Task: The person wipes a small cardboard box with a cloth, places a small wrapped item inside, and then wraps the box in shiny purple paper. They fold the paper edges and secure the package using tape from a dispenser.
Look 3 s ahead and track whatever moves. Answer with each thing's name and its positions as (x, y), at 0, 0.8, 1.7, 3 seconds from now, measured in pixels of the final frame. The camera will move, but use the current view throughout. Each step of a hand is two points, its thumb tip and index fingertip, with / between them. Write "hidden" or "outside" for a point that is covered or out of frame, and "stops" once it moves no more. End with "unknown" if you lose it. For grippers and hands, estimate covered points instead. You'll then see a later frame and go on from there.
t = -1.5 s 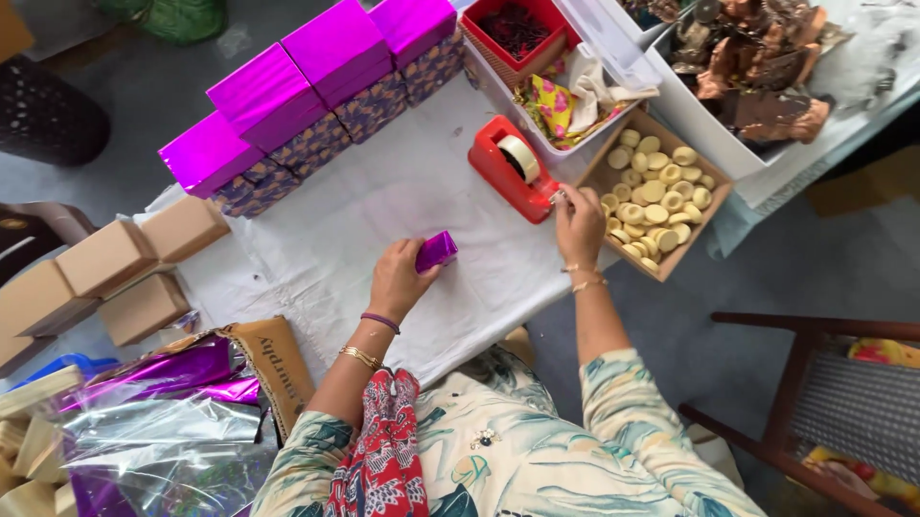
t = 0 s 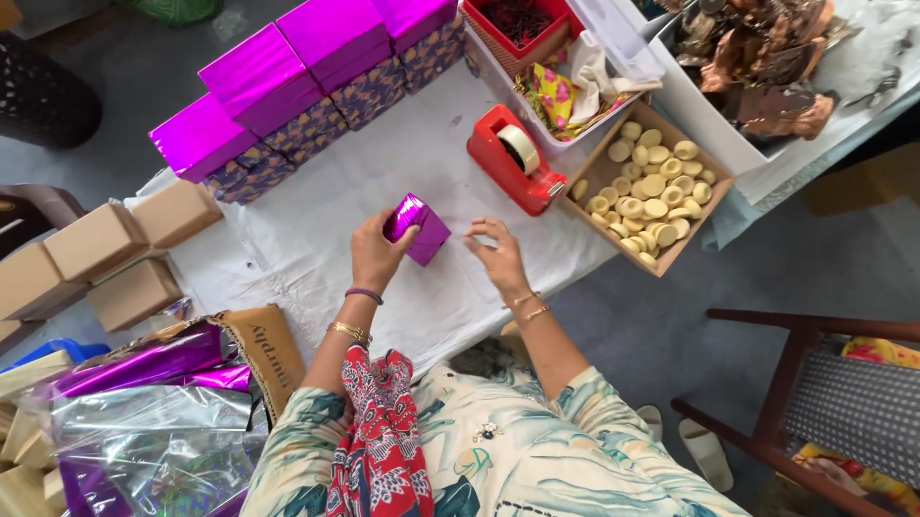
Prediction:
small box wrapped in shiny purple paper: (418, 228) (413, 230) (412, 230) (407, 145)
left hand: (415, 226)/(396, 212) (414, 228)/(401, 205) (371, 250)/(385, 223) (394, 188)/(370, 119)
right hand: (467, 239)/(468, 233) (420, 222)/(419, 218) (409, 263)/(395, 237) (443, 166)/(404, 100)

